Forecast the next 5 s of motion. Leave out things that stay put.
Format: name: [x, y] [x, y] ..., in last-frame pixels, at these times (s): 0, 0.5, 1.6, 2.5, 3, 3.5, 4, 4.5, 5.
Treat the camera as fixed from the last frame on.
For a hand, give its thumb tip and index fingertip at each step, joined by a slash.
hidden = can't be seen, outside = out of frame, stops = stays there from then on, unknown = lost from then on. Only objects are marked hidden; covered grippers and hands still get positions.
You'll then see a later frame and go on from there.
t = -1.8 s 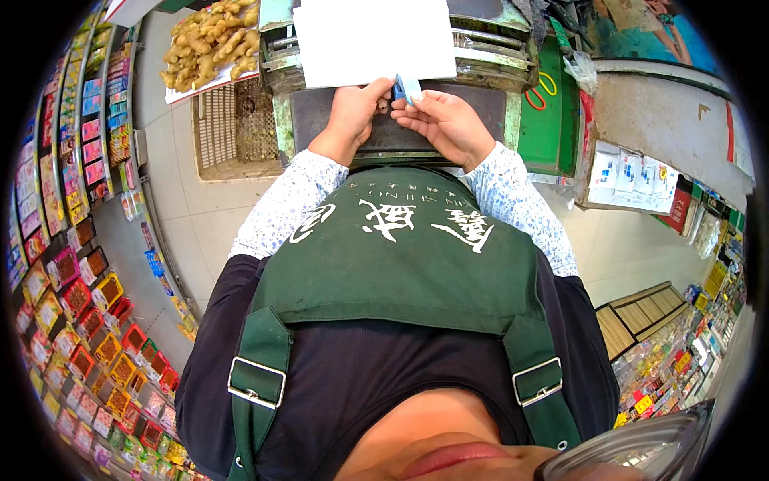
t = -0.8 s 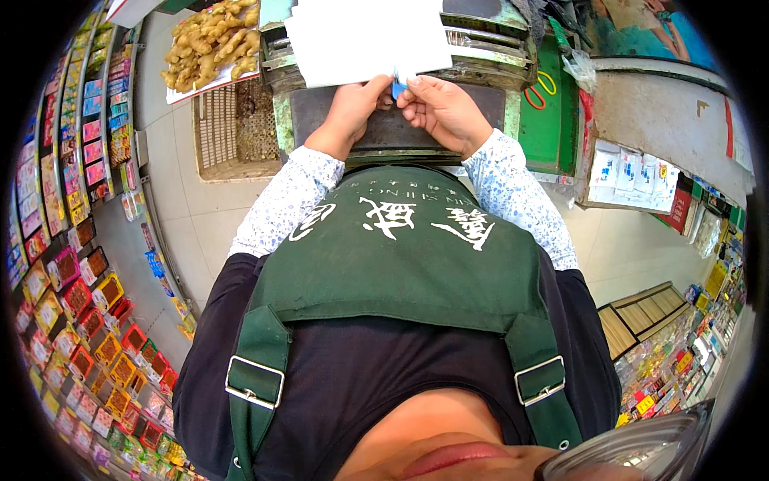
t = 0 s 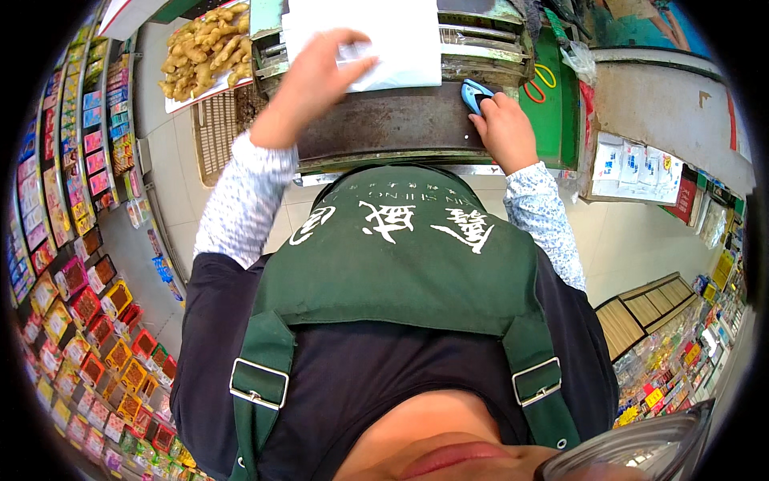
stack of white plastic bags: [379, 40] [381, 69] [378, 79] [372, 86] [370, 85] [375, 83] [376, 73] stops
left hand: [375, 62]/[368, 43] [344, 123]/[363, 104] [378, 100]/[369, 97] [340, 170]/[339, 148] [334, 145]/[330, 136] [320, 71]/[316, 66] [329, 38]/[323, 33] [323, 86]/[330, 74] [316, 46]/[315, 41]
right hand: [475, 121]/[487, 114] [494, 102]/[508, 85] [417, 156]/[411, 136] [414, 138]/[414, 129] [417, 153]/[411, 108] [437, 79]/[433, 70] [369, 83]/[361, 94] [369, 97]/[358, 92] [362, 96]/[351, 87]

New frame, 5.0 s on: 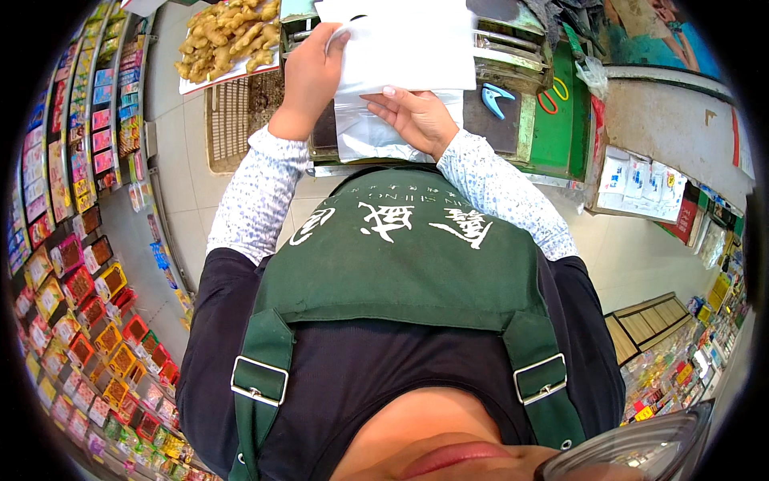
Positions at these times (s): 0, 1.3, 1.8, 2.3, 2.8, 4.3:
small blue hole punch: [494, 96] [494, 96] [494, 96] [490, 101] [423, 102] [426, 111]
left hand: [348, 34]/[346, 30] [377, 80]/[377, 84] [408, 81]/[408, 84] [411, 85]/[410, 92] [407, 82]/[406, 92] [398, 80]/[398, 87]
right hand: [387, 89]/[375, 80] [381, 72]/[378, 83] [425, 63]/[430, 78] [490, 115]/[505, 92] [428, 106]/[419, 121] [427, 126]/[427, 129]

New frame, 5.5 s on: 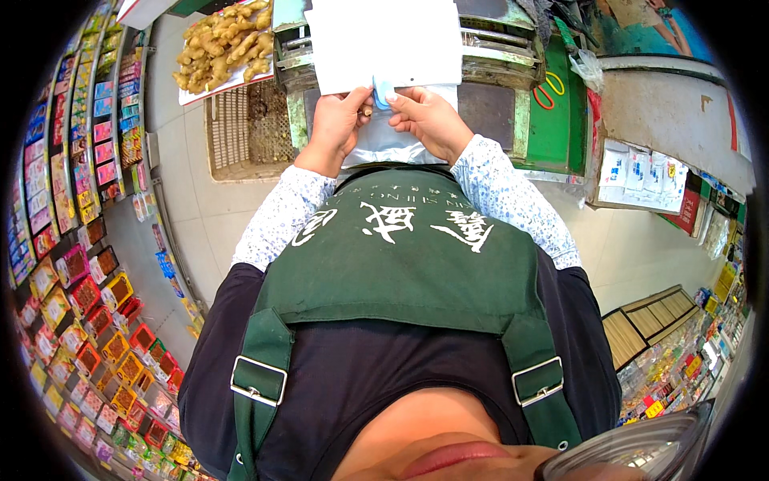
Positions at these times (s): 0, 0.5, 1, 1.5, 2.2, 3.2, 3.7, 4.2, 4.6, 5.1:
stack of white plastic bags: [387, 63] [393, 68] [393, 69] [395, 73] [392, 84] [402, 84] stops
small blue hole punch: [383, 93] [395, 121] [488, 100] [490, 98] [490, 98] [492, 100] [493, 101] [457, 132] [423, 143] [425, 135]
left hand: [369, 86]/[370, 94] [370, 80]/[370, 86] [386, 9]/outside [376, 117]/[375, 106] [344, 128]/[338, 124] [383, 130]/[397, 116] [387, 125]/[399, 109] [396, 128]/[407, 119] stops
right hand: [389, 97]/[385, 99] [404, 132]/[409, 137] [496, 117]/[503, 114] [418, 146]/[412, 104] [452, 120]/[450, 114] [472, 105]/[473, 89] [494, 116]/[509, 90] [459, 138]/[450, 138] [433, 137]/[429, 158] [435, 135]/[422, 149]

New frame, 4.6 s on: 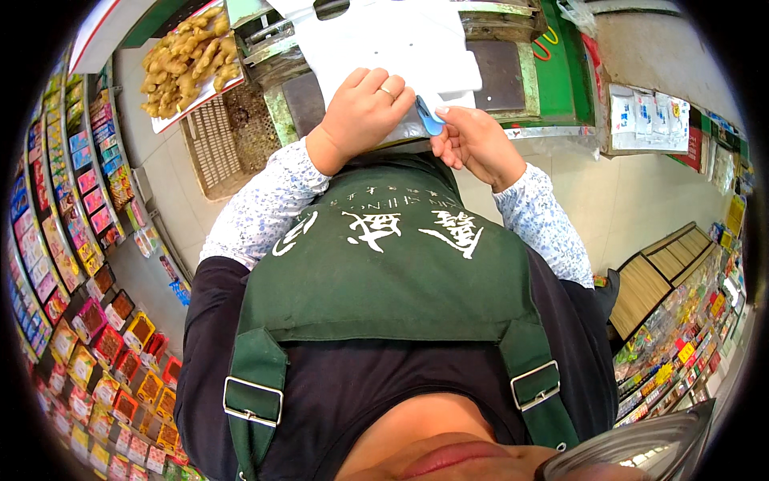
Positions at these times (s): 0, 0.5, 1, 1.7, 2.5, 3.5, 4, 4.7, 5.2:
small blue hole punch: [429, 115] [429, 107] [446, 101] [424, 100] [417, 117] [390, 116] [394, 116] [518, 65] [518, 65]
left hand: [396, 106]/[406, 92] [394, 104]/[404, 92] [394, 107]/[401, 97] [396, 110]/[408, 96] [355, 112]/[362, 104] [363, 124]/[373, 109] [364, 114]/[373, 106] [345, 105]/[354, 86] [362, 138]/[367, 124]
right hand: [439, 107]/[439, 131] [441, 104]/[429, 123] [455, 104]/[439, 113] [438, 93]/[431, 117] [413, 134]/[411, 141] [405, 107]/[391, 115] [402, 121]/[395, 132] [480, 100]/[492, 78] [430, 129]/[423, 116]

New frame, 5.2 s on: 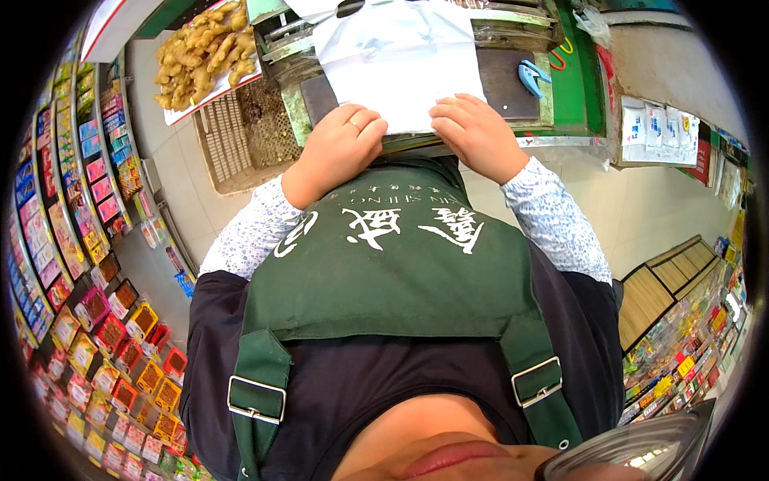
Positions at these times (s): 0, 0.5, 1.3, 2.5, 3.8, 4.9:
left hand: [377, 141]/[383, 127] [349, 129]/[372, 115] [350, 78]/[342, 80] [361, 124]/[367, 116] [380, 90]/[383, 66] [370, 81]/[366, 76]
right hand: [445, 135]/[439, 122] [464, 123]/[452, 114] [463, 53]/[471, 61] [479, 109]/[472, 98] [469, 96]/[474, 88] [472, 76]/[460, 61]

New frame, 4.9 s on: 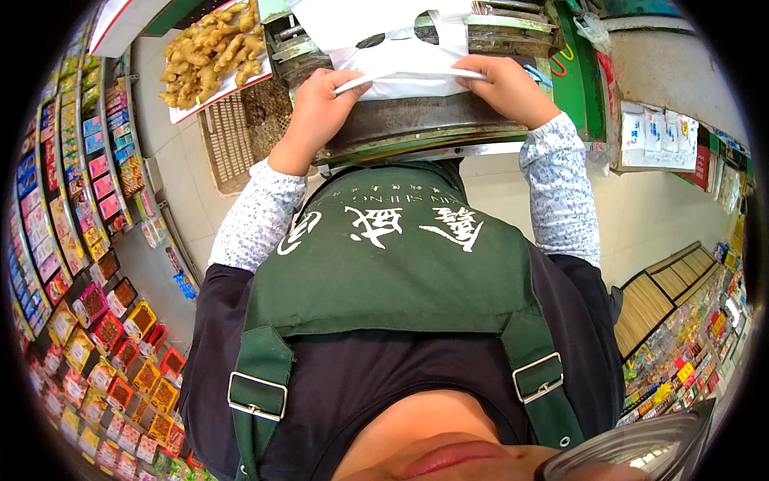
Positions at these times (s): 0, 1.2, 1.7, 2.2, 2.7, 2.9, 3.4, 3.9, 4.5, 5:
stack of white plastic bags: [396, 54] [408, 72] [405, 70] [404, 71] [410, 65] [414, 63] [408, 70] [405, 63] [413, 52] [408, 54]
left hand: [365, 85]/[361, 80] [372, 136]/[379, 113] [371, 135]/[379, 113] [358, 132]/[369, 120] [361, 93]/[365, 83] [360, 82]/[367, 68] [363, 112]/[373, 100] [355, 78]/[345, 58] [404, 118]/[410, 79] [391, 112]/[418, 73]
right hand: [466, 79]/[455, 65] [425, 176]/[424, 169] [460, 138]/[457, 99] [469, 131]/[472, 109] [480, 93]/[484, 92] [472, 72]/[477, 74] [491, 104]/[490, 103] [465, 67]/[477, 71] [393, 118]/[399, 75] [447, 112]/[437, 88]

